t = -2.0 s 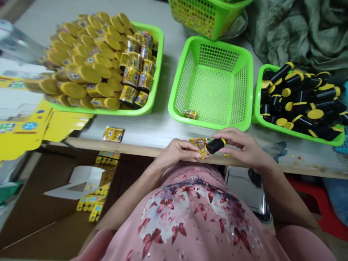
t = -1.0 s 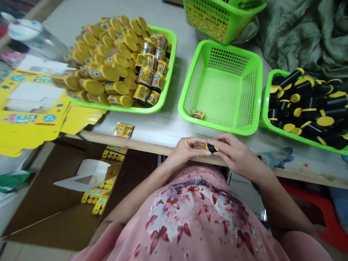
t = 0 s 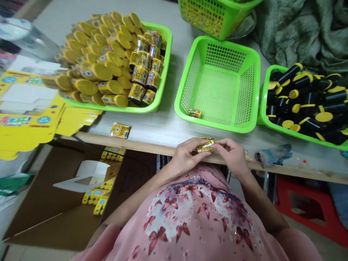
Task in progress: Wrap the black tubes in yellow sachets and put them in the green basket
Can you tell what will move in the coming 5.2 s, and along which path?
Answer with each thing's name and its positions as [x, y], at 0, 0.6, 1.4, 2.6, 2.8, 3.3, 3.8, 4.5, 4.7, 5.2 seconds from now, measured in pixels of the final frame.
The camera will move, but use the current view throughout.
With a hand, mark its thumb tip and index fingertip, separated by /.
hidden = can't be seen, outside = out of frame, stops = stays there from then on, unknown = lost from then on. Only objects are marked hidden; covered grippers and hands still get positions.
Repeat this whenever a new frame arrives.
black tube with yellow cap: [207, 146] [211, 146] [202, 142] [198, 107] stops
yellow printed sachet sleeve: [205, 147] [209, 150] [200, 142] [197, 107] stops
black tube with yellow cap: hidden hidden hidden hidden hidden hidden hidden [228, 141] [222, 141] [216, 139]
yellow printed sachet sleeve: hidden hidden hidden [203, 143] [214, 139] [211, 144] [209, 140] [210, 151] [209, 149] [207, 147]
left hand: [212, 154]/[210, 144] [211, 147]/[216, 145] [202, 149]/[202, 133] [206, 149]/[200, 145] [220, 144]/[218, 144] [217, 143]/[211, 147] [211, 140]/[207, 142] [209, 151]/[208, 148] [208, 150]/[207, 147] [213, 149]/[210, 140]
right hand: [213, 145]/[212, 147] [208, 156]/[213, 136] [212, 143]/[200, 135] [207, 147]/[203, 147] [215, 149]/[208, 141] [267, 156]/[262, 158] [306, 126]/[308, 121] [231, 143]/[227, 133] [225, 143]/[222, 133] [214, 144]/[221, 134]

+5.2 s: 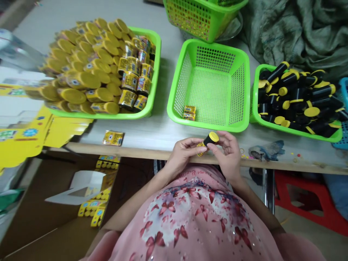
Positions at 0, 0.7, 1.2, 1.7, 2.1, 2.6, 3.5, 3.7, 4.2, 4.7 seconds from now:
black tube with yellow cap: [210, 140] [210, 152] [210, 147] [206, 151] [207, 150] [201, 145] [204, 145] [204, 146] stops
yellow printed sachet sleeve: [202, 149] [207, 155] [208, 150] [204, 154] [206, 153] [200, 146] [203, 148] stops
left hand: [208, 150]/[205, 141] [210, 156]/[211, 150] [210, 148]/[211, 140] [212, 154]/[211, 151] [208, 150]/[211, 148] [208, 149]/[205, 142] [209, 151]/[204, 145] [207, 150]/[207, 146] [202, 150]/[202, 149] [203, 147]/[204, 146]
right hand: [209, 145]/[215, 134] [212, 153]/[214, 140] [207, 156]/[215, 139] [205, 159]/[207, 142] [205, 159]/[213, 140] [204, 155]/[200, 141] [202, 155]/[200, 141] [203, 154]/[203, 140] [202, 155]/[203, 138] [200, 154]/[204, 138]

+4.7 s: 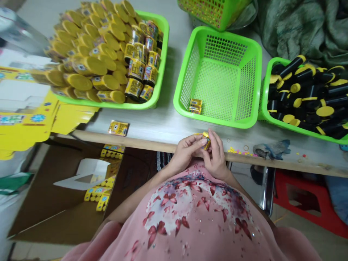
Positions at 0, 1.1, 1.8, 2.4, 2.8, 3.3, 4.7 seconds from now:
yellow printed sachet sleeve: [207, 143] [209, 145] [208, 148] [207, 148] [201, 149] [204, 142] [205, 141]

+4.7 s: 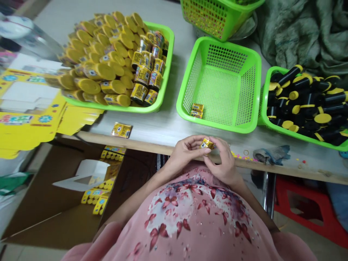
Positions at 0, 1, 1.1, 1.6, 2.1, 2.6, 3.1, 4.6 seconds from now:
black tube with yellow cap: [208, 144] [200, 102] stops
yellow printed sachet sleeve: [207, 144] [198, 102] stops
black tube with yellow cap: hidden hidden hidden hidden hidden hidden [290, 90] [245, 145]
left hand: [212, 151]/[209, 139] [189, 137]/[188, 131] [188, 136]/[187, 130] [199, 142]/[197, 139] [205, 141]/[200, 144] [204, 141]/[200, 143] [206, 145]/[201, 144] [206, 146]/[202, 146]
right hand: [205, 153]/[209, 138] [201, 101]/[198, 96] [204, 110]/[199, 104] [207, 145]/[201, 142] [268, 110]/[264, 106] [273, 86]/[273, 76] [297, 88]/[289, 79] [245, 149]/[243, 139]

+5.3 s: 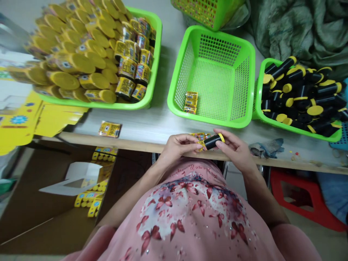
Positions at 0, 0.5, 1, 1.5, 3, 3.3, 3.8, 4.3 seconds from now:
black tube with yellow cap: [214, 141] [210, 141] [208, 142] [209, 145] [206, 143] [207, 145] [203, 145] [199, 144]
left hand: [204, 147]/[200, 144] [206, 148]/[204, 140] [209, 146]/[208, 142] [207, 148]/[206, 141] [211, 146]/[209, 141] [208, 143]/[209, 144] [210, 149]/[205, 141] [198, 153]/[196, 128]
right hand: [216, 144]/[211, 131] [211, 145]/[209, 132] [211, 148]/[205, 129] [217, 143]/[211, 135] [205, 152]/[209, 136] [205, 154]/[209, 136] [201, 153]/[201, 139] [212, 143]/[198, 134]

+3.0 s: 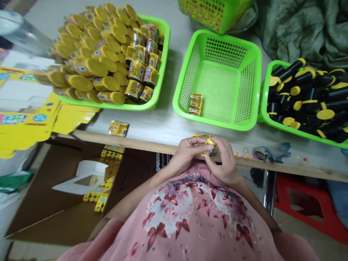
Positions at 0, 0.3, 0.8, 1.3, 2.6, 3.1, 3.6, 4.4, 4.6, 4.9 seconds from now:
black tube with yellow cap: [210, 145] [210, 147] [207, 147] [203, 145] [200, 91] stops
yellow printed sachet sleeve: [208, 149] [209, 150] [206, 149] [201, 145] [198, 91] stops
yellow printed sachet sleeve: hidden hidden hidden hidden [197, 141] [204, 137] [210, 141] [205, 140] stops
left hand: [215, 148]/[213, 143] [212, 145]/[212, 146] [213, 151]/[209, 143] [201, 155]/[200, 130] [190, 140]/[192, 139] [206, 141]/[204, 144] [213, 139]/[208, 140] [206, 142]/[200, 139] [206, 142]/[201, 140] [203, 139]/[202, 140]
right hand: [208, 154]/[213, 139] [208, 156]/[213, 138] [204, 154]/[205, 140] [216, 145]/[201, 136] [205, 144]/[199, 142] [208, 145]/[204, 141] [277, 150]/[274, 153] [269, 104]/[277, 103] [263, 106]/[270, 104] [271, 107]/[271, 99]

